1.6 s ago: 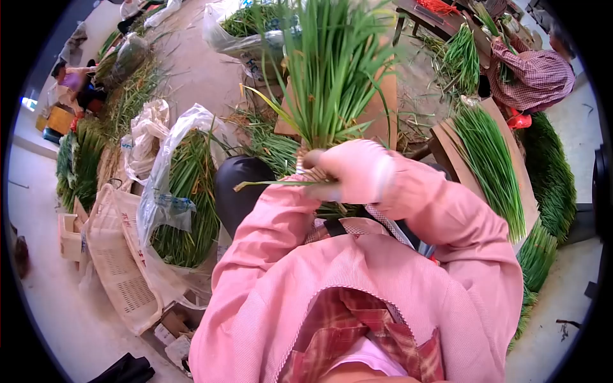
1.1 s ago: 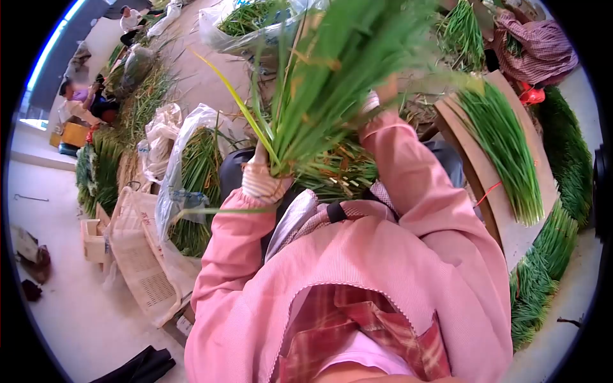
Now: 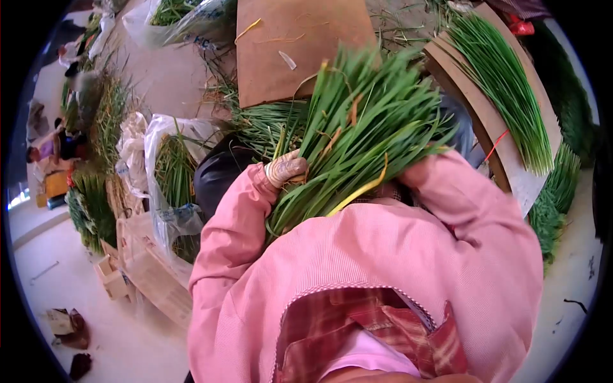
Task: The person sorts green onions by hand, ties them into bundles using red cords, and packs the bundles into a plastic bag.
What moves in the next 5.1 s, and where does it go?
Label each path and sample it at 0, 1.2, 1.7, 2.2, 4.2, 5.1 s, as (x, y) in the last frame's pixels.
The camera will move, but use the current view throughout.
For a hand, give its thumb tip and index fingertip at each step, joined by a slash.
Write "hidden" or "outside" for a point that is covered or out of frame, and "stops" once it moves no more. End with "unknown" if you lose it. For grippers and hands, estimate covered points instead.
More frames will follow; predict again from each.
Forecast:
large bunch of green onions: (356, 134) outside outside hidden (164, 21) (209, 12)

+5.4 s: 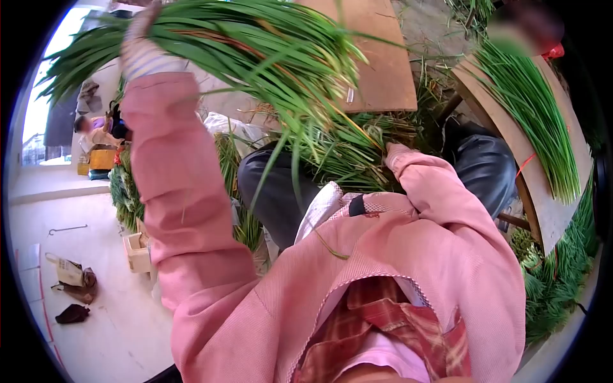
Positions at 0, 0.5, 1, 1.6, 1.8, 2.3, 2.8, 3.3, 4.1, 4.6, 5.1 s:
large bunch of green onions: (225, 43) (167, 63) (252, 46) (220, 27) (228, 26) (258, 37) (283, 21) (298, 14) (338, 50) (331, 53) (315, 59)
left hand: (148, 11)/(152, 9) (99, 28)/(105, 23) outside outside outside outside (138, 1)/outside outside (278, 46)/(289, 47) (246, 85)/(238, 91) (344, 82)/(341, 88)
right hand: (383, 158)/(389, 151) (346, 99)/(359, 52) (350, 73)/(353, 53) (385, 172)/(383, 153) (355, 114)/(365, 88) (376, 119)/(374, 113) (332, 96)/(329, 70) (374, 172)/(379, 169) (412, 134)/(410, 125) (411, 55)/(410, 47) (350, 51)/(351, 51)

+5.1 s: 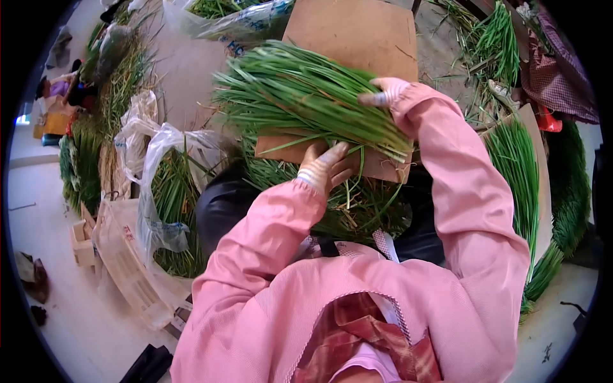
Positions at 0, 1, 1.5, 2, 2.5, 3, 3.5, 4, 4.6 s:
large bunch of green onions: (311, 98) (345, 115) stops
small bunch of green onions: hidden hidden hidden (323, 145) (301, 147) (303, 155) (295, 158) (311, 176) (315, 160)
left hand: (341, 147)/(331, 141) (326, 185)/(327, 176) (335, 190)/(333, 180) (354, 202)/(360, 195) (332, 207)/(331, 198) (322, 214)/(321, 203) (289, 214)/(292, 204) (309, 225)/(297, 216) (314, 231)/(304, 211)
right hand: (359, 100)/(355, 92) (444, 99)/(443, 89) (407, 115)/(410, 103) (370, 195)/(362, 194) (365, 196)/(361, 200) (334, 211)/(340, 196) (420, 141)/(415, 138) (332, 216)/(336, 178) (419, 127)/(421, 118)

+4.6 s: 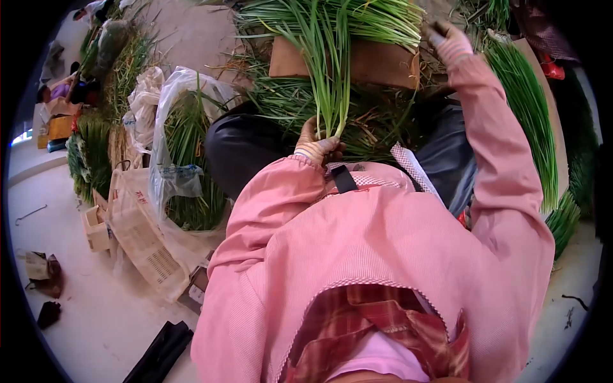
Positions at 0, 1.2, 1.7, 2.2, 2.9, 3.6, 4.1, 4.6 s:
small bunch of green onions: (328, 65) (323, 61) (328, 67) (323, 64) (324, 66) (332, 57) (152, 24) (306, 61)
left hand: (334, 134)/(322, 120) (332, 122)/(334, 123) (331, 140)/(326, 130) (321, 143)/(318, 134) (320, 148)/(316, 135) (320, 144)/(320, 136) (189, 40)/(203, 38) (342, 122)/(336, 116)
right hand: (418, 29)/(418, 25) (413, 22)/(410, 22) (320, 83)/(316, 51) (303, 32)/(317, 21) (317, 43)/(325, 37) unknown

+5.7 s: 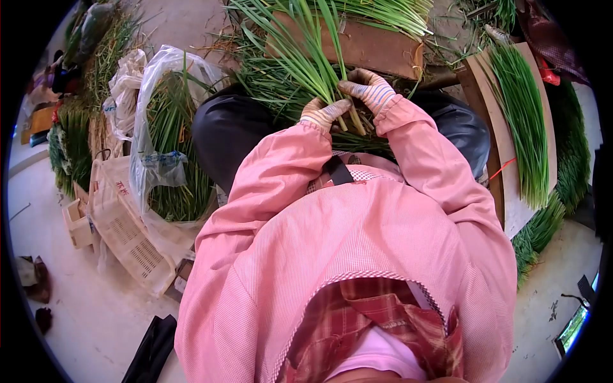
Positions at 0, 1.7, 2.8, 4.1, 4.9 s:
small bunch of green onions: (311, 59) (295, 60) (295, 34) (214, 46) (246, 68)
left hand: (346, 101)/(343, 97) (350, 130)/(338, 112) (330, 39)/(331, 35) (283, 34)/(278, 28) (289, 59)/(286, 55)
right hand: (340, 83)/(341, 79) (313, 96)/(318, 82) (417, 31)/(415, 20) (409, 37)/(410, 24) unknown

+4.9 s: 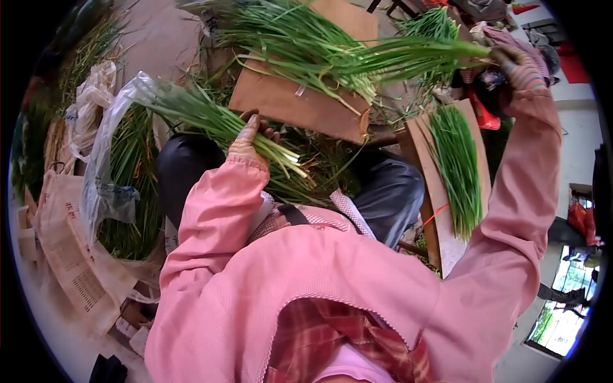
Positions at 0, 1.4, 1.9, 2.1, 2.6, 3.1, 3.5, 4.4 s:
small bunch of green onions: (216, 120) (260, 126) (157, 79) (92, 76) (228, 103) (219, 103) (223, 109) (212, 112)
left hand: (255, 118)/(252, 113) (294, 139)/(294, 136) (161, 60)/(168, 61) (125, 53)/(136, 60) (247, 94)/(245, 90) (255, 103)/(251, 98) (263, 113)/(260, 110) (254, 119)/(252, 112)
right hand: (491, 50)/(490, 45) (305, 147)/(301, 140) (319, 171)/(313, 163) (353, 122)/(352, 114) (346, 111)/(351, 103) (366, 91)/(365, 88) (352, 116)/(358, 105) (439, 55)/(435, 58)

